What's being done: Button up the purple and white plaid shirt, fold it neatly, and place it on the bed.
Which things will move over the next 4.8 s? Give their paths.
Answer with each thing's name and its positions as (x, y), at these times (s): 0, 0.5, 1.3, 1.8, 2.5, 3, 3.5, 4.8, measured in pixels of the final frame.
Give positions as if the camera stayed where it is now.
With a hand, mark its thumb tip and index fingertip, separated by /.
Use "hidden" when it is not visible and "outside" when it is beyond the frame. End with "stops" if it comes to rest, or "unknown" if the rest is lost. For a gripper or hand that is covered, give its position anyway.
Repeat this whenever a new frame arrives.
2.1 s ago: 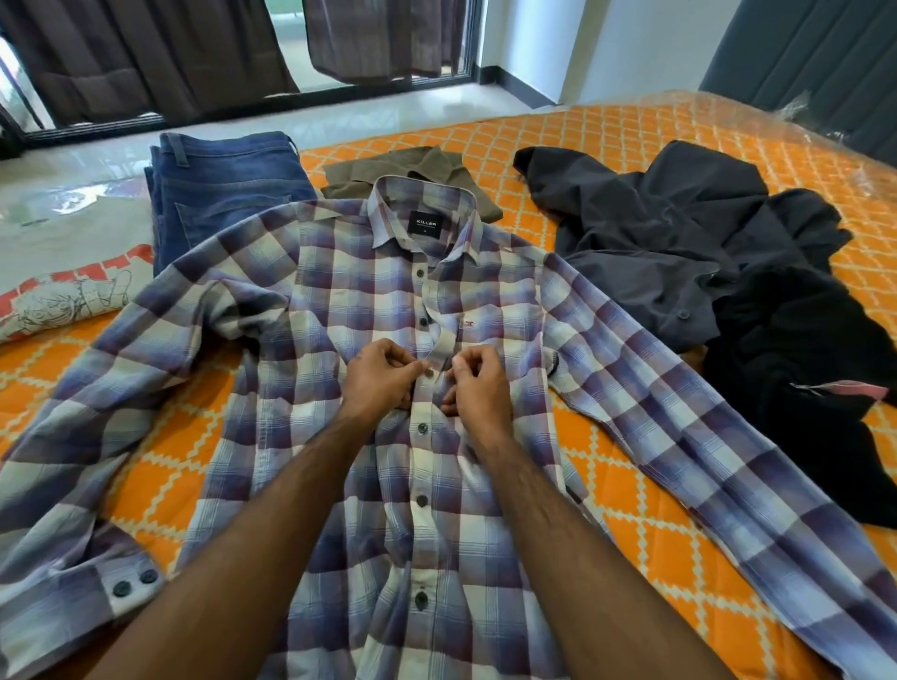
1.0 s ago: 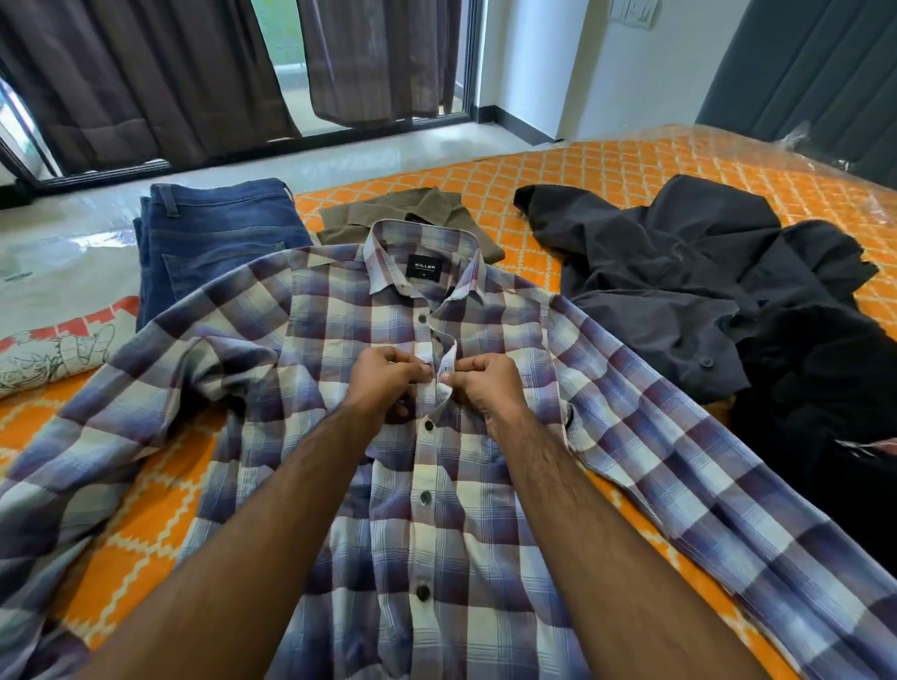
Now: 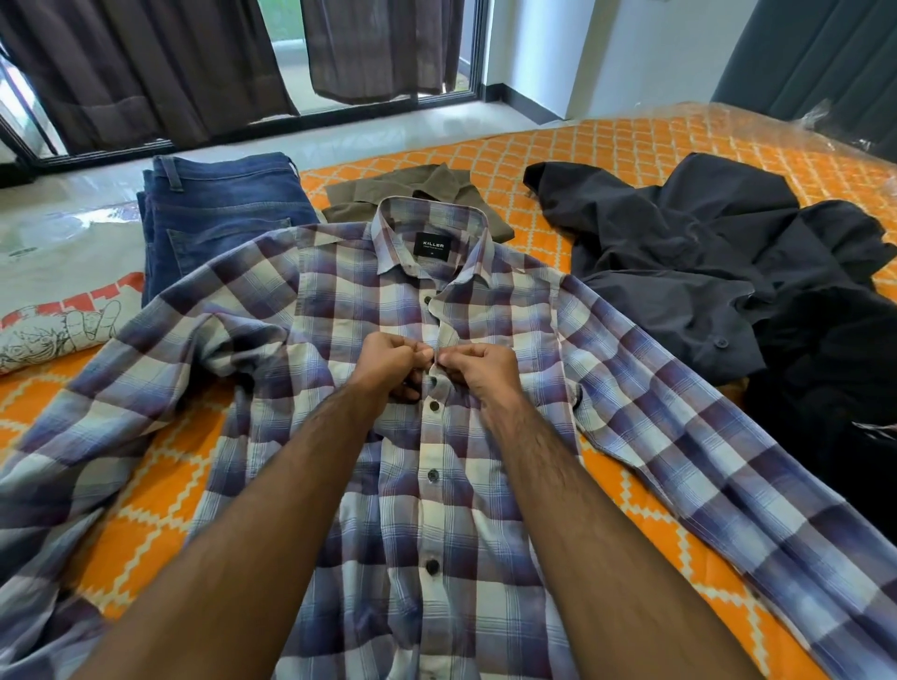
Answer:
purple and white plaid shirt: (430, 465) (431, 466) (431, 448) stops
left hand: (428, 352)/(431, 357) (426, 350)/(427, 359) (415, 304)/(425, 291) (430, 305)/(427, 306) (435, 313)/(430, 313) (435, 312)/(432, 311) (438, 313)/(436, 313) (431, 312)/(427, 296)
right hand: (437, 361)/(441, 358) (433, 353)/(437, 363) (438, 302)/(447, 306) (455, 299)/(459, 307) (438, 308)/(444, 316) (444, 311)/(442, 314) (437, 310)/(444, 318) (460, 302)/(459, 311)

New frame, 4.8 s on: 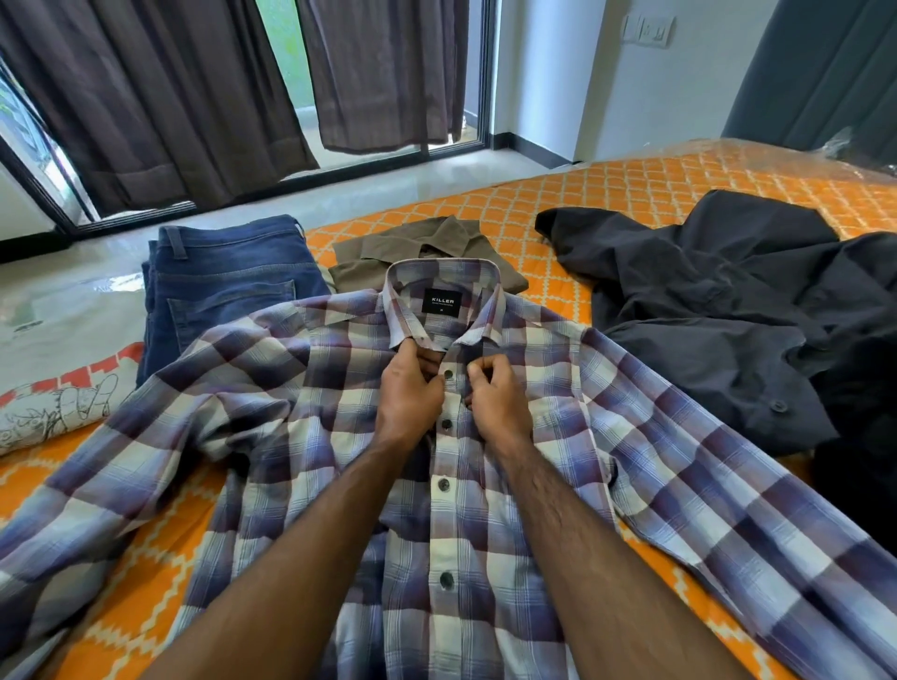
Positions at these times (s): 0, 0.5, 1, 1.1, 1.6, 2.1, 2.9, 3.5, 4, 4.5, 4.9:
purple and white plaid shirt: (442, 524) (435, 515) (432, 512) (430, 511) (413, 533) (409, 541) (413, 547) (415, 548) (414, 550) (416, 556) (416, 560)
left hand: (441, 374)/(436, 357) (413, 347)/(424, 331) (430, 331)/(428, 331) (434, 329)/(430, 332) (398, 343)/(420, 320) (396, 360)/(408, 333) (424, 372)/(414, 334) (428, 379)/(415, 331) (415, 385)/(398, 331) (426, 365)/(415, 317) (438, 350)/(448, 247)
right hand: (473, 362)/(472, 371) (454, 328)/(472, 351) (475, 356)/(481, 356) (480, 350)/(486, 349) (477, 349)/(487, 347) (444, 374)/(463, 380) (426, 386)/(434, 390) (421, 382)/(442, 389) (428, 390)/(432, 379) (438, 368)/(441, 360) (463, 333)/(463, 324)

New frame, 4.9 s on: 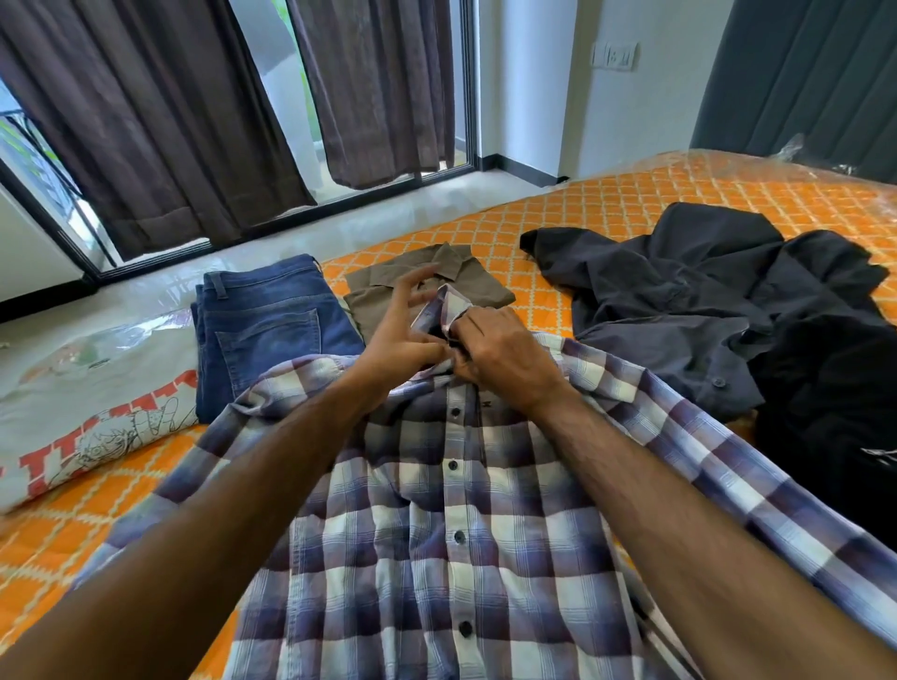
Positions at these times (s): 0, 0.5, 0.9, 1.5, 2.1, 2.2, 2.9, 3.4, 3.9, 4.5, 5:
purple and white plaid shirt: (435, 519) (437, 521) (439, 522) (439, 521) (439, 523) (440, 523) (441, 522) (440, 519) (415, 452) hidden hidden
left hand: (441, 355)/(443, 275) (437, 343)/(444, 344) (453, 345)/(457, 336) (453, 355)/(447, 350) (443, 351)/(467, 347) (441, 349)/(468, 346) (426, 347)/(429, 312) (428, 324)/(425, 329) outside unknown
right hand: (459, 341)/(459, 334) (457, 353)/(457, 336) (465, 348)/(466, 339) (467, 349)/(471, 359) (472, 362)/(468, 352) (473, 365)/(468, 350) (481, 345)/(478, 337) (491, 359)/(503, 348) (298, 121)/(352, 101) unknown

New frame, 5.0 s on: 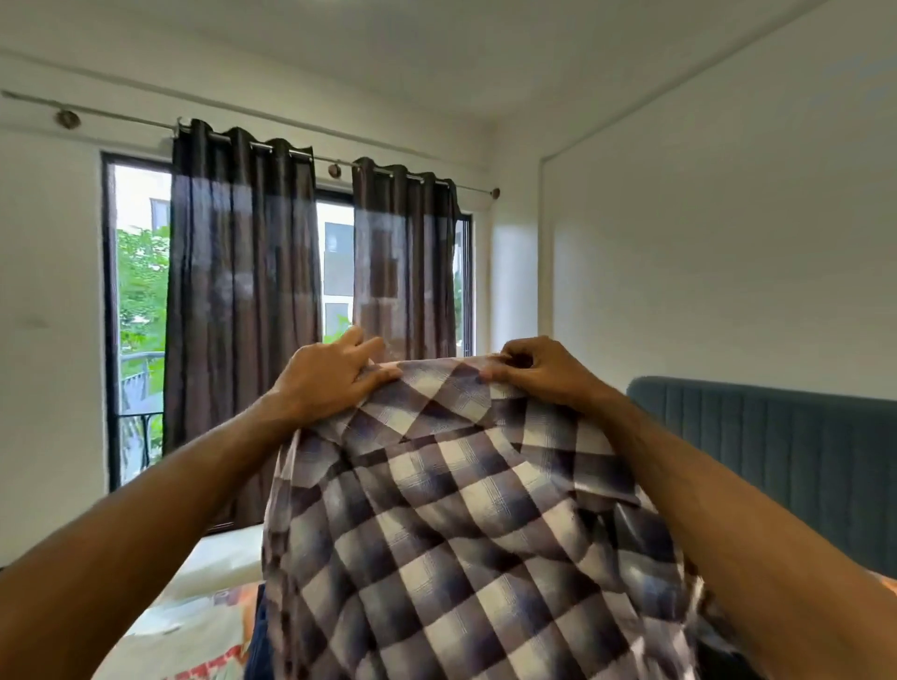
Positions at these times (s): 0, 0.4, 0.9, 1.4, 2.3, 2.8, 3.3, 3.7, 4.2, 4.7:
purple and white plaid shirt: (469, 589) (441, 595) (416, 598) (504, 619) (447, 575) (455, 547) outside outside outside outside
left hand: (397, 370)/(380, 355) (387, 388)/(366, 408) (384, 380)/(364, 399) (410, 598)/(393, 572) (342, 407)/(323, 408) (332, 400)/(320, 434) (328, 470)/(335, 457) (343, 587)/(324, 583) (356, 632)/(362, 600) outside
right hand: (483, 369)/(497, 379) (479, 350)/(483, 377) (475, 385)/(470, 407) (494, 383)/(486, 404) (591, 386)/(589, 394) (596, 363)/(587, 371) (572, 421)/(566, 433) (534, 529)/(523, 525) (494, 643)/(493, 609) outside

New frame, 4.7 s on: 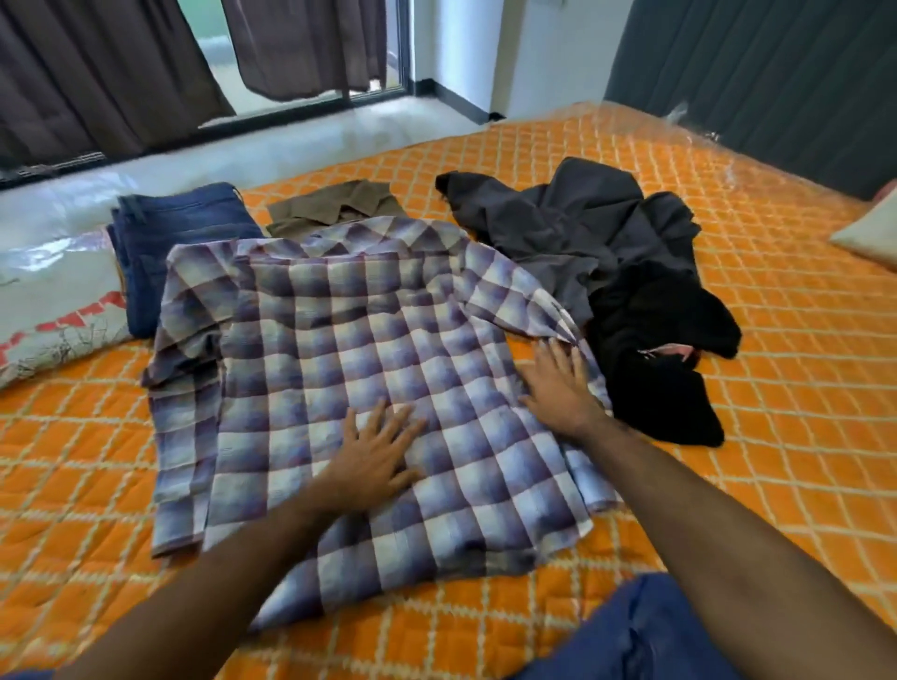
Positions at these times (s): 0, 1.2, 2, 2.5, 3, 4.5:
purple and white plaid shirt: (385, 386) (391, 428) (371, 417) (374, 404) (369, 393) (380, 410)
left hand: (427, 463)/(424, 414) (397, 588)/(406, 550) (361, 569)/(391, 527) (351, 501)/(347, 489) (377, 537)/(365, 491) (376, 521)/(374, 497)
right hand: (518, 385)/(522, 363) (476, 579)/(468, 523) (492, 534)/(474, 530) (433, 567)/(422, 546) (440, 531)/(426, 482) (470, 506)/(454, 486)

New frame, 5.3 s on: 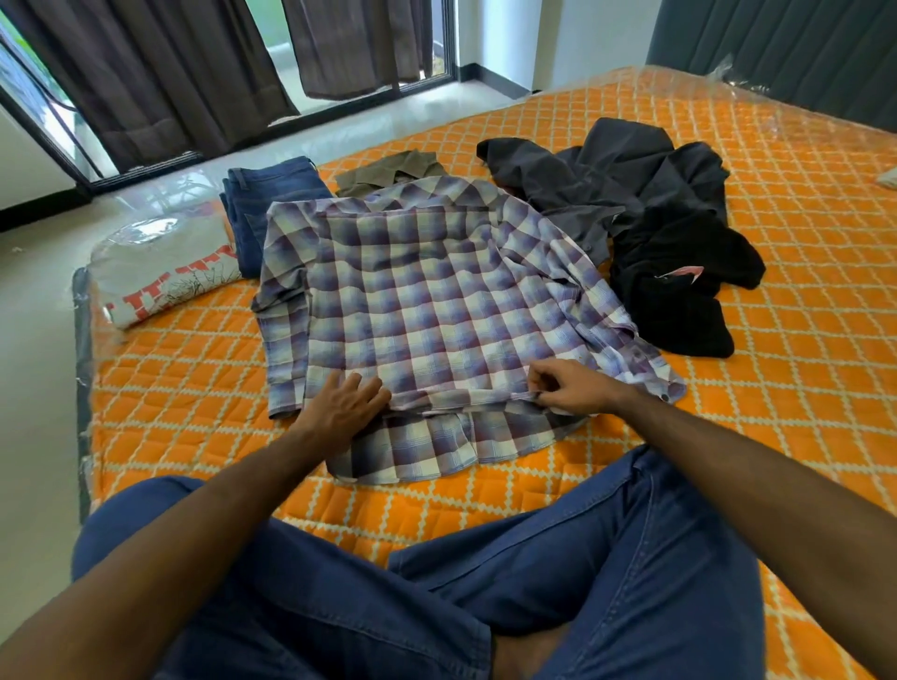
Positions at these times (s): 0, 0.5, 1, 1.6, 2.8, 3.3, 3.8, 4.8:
purple and white plaid shirt: (428, 320) (429, 326) (428, 327) (428, 327) (421, 314) (443, 313) (496, 311) (479, 315)
left hand: (358, 426)/(388, 384) (372, 457)/(377, 446) (458, 449)/(460, 419) (348, 396)/(343, 374) (330, 294)/(323, 267) (333, 269)/(324, 242) (447, 266)/(429, 233) (431, 403)/(425, 366)
right hand: (537, 398)/(536, 395) (543, 436)/(533, 428) (498, 432)/(484, 408) (444, 434)/(431, 445) (308, 429)/(322, 370) (335, 387)/(330, 370) (459, 383)/(457, 354) (463, 445)/(434, 415)

